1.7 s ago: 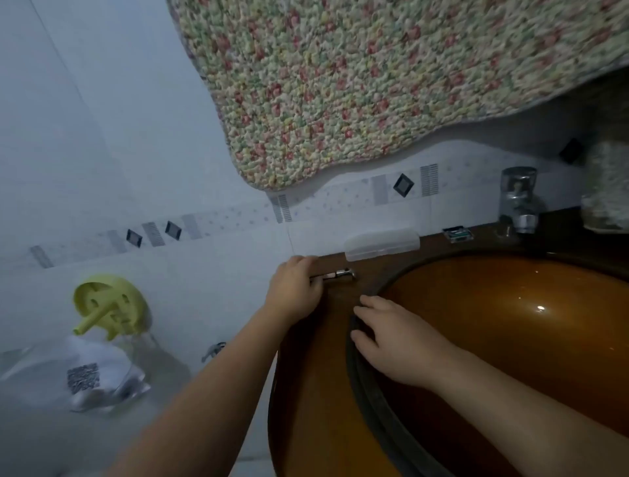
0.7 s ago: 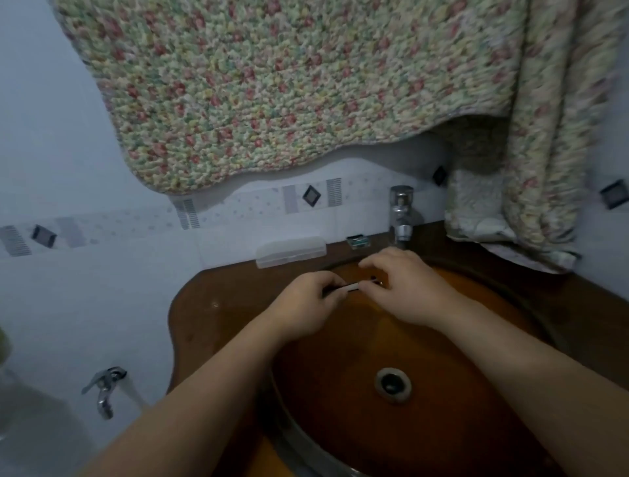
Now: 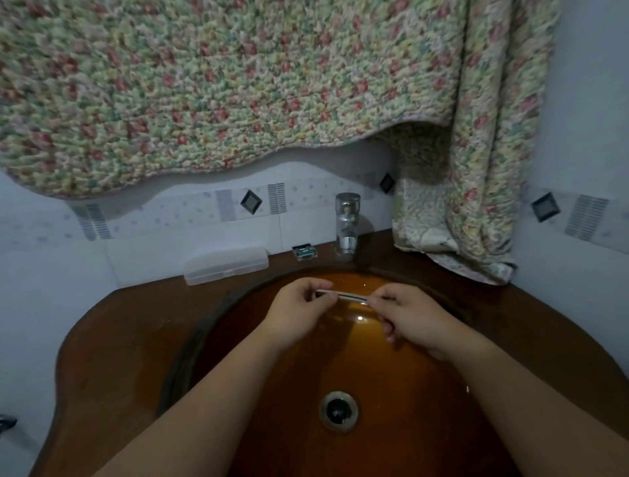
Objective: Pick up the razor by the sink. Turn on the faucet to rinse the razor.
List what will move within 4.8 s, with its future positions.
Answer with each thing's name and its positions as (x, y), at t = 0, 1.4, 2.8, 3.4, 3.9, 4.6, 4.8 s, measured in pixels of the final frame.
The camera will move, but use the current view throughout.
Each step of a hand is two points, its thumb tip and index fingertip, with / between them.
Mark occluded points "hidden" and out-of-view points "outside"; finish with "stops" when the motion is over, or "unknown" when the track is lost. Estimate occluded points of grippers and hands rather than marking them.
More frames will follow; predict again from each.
silver and black razor: (349, 297) (335, 287) (333, 281) (339, 286) (342, 287) (338, 292) (336, 292)
left hand: (334, 295)/(335, 284) (320, 290)/(322, 281) (319, 285)/(322, 279) (324, 290)/(330, 292) (328, 292)/(334, 297) (331, 295)/(339, 303) (331, 298)/(339, 300)
right hand: (367, 296)/(363, 309) (341, 200)/(340, 191) (346, 272)/(344, 269) (353, 268)/(343, 273) (358, 266)/(349, 267) (344, 269)/(339, 277) (351, 268)/(341, 275)

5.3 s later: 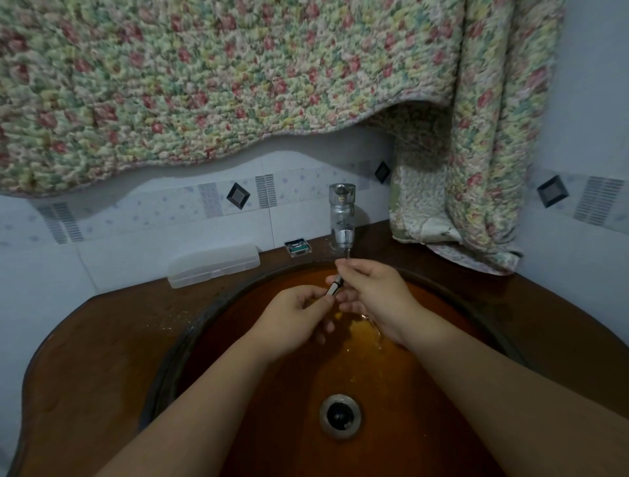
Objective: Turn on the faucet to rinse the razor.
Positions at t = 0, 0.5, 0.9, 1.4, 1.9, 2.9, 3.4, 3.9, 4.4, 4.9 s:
left hand: (331, 295)/(342, 302) (335, 299)/(344, 300) (333, 299)/(342, 294) (332, 301)/(340, 293) (326, 299)/(333, 287) (319, 300)/(324, 283) (320, 300)/(325, 285) (320, 299)/(325, 284) (324, 294)/(328, 277) (334, 315)/(342, 281)
right hand: (340, 266)/(335, 259) (345, 264)/(337, 261) (348, 272)/(339, 262) (353, 271)/(341, 263) (349, 268)/(344, 264) (348, 271)/(343, 268) (349, 270)/(342, 268) (350, 269)/(343, 267) (330, 281)/(334, 265) (353, 269)/(350, 253)

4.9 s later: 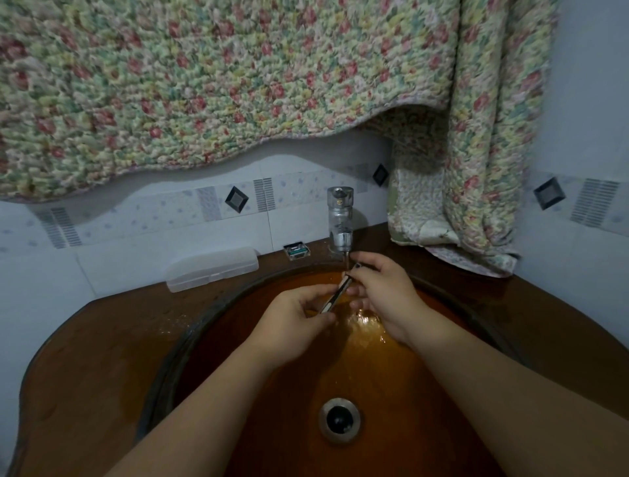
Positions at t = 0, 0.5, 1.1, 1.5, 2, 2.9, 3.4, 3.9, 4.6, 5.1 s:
silver and black razor: (340, 290) (342, 295) (338, 295) (338, 299) (341, 293) (342, 286) (343, 284) (352, 278) (340, 287) (338, 281)
left hand: (333, 318)/(341, 285) (344, 330)/(348, 291) (342, 326)/(346, 294) (343, 330)/(344, 282) (343, 320)/(343, 289) (338, 314)/(348, 270) (335, 313)/(348, 276) (335, 310)/(347, 288) (337, 313)/(349, 280) (329, 299)/(337, 284)
right hand: (352, 272)/(349, 256) (353, 274)/(349, 256) (345, 278)/(348, 255) (338, 283)/(343, 258) (344, 278)/(350, 257) (346, 275)/(355, 248) (347, 273)/(358, 247) (360, 263)/(373, 243) (345, 277)/(354, 251) (336, 286)/(345, 247)

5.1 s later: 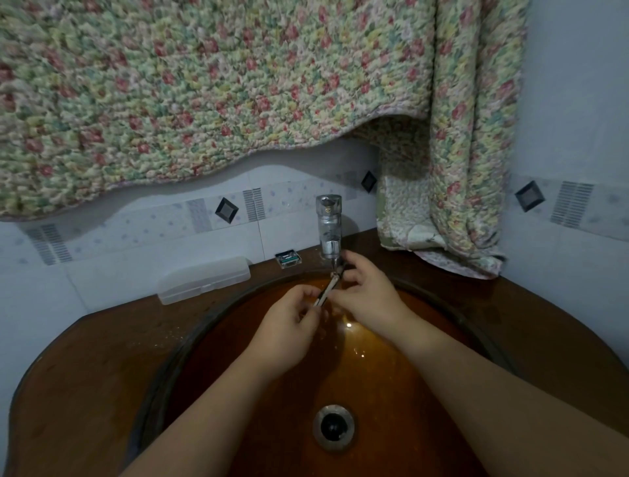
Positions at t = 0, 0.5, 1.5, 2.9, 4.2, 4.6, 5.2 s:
silver and black razor: (328, 288) (328, 292) (327, 292) (326, 286) (340, 278) (342, 280) (335, 283)
left hand: (320, 306)/(327, 291) (320, 305)/(333, 291) (317, 303)/(329, 285) (311, 303)/(324, 286) (314, 305)/(314, 275) (325, 313)/(331, 286) (319, 307)/(329, 288)
right hand: (326, 293)/(334, 254) (326, 293)/(328, 272) (341, 280)/(334, 269) (330, 276)/(328, 280) (335, 271)/(338, 274) (334, 273)/(334, 277) (338, 271)/(336, 272)

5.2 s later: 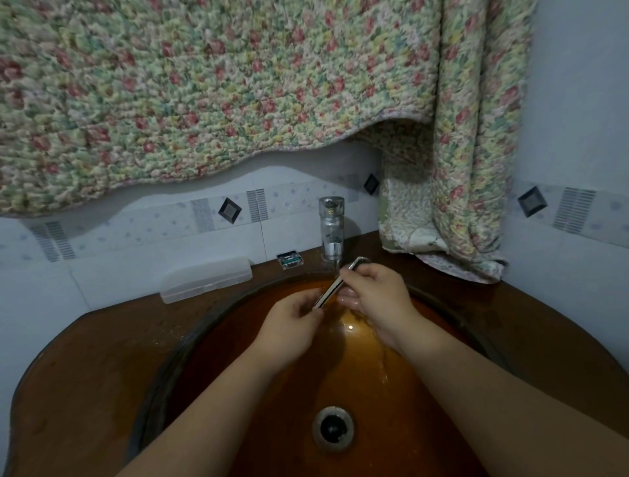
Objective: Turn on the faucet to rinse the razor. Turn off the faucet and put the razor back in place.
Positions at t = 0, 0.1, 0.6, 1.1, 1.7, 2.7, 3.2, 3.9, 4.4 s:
silver and black razor: (337, 284) (341, 287) (332, 291) (336, 288) (307, 315) (291, 348) (282, 349) (280, 377) (198, 344)
left hand: (321, 309)/(331, 289) (319, 308)/(322, 284) (337, 301)/(344, 274) (334, 290)/(351, 285) (309, 316)/(312, 317) (298, 349)/(307, 339) (289, 354)/(290, 342) (277, 375)/(275, 371) (197, 346)/(203, 334)
right hand: (340, 273)/(338, 273) (342, 272)/(341, 269) (332, 279)/(324, 284) (341, 280)/(342, 299) (322, 229)/(329, 189) (319, 229)/(324, 190) (329, 240)/(323, 211) (334, 325)/(325, 318) (202, 349)/(195, 342)

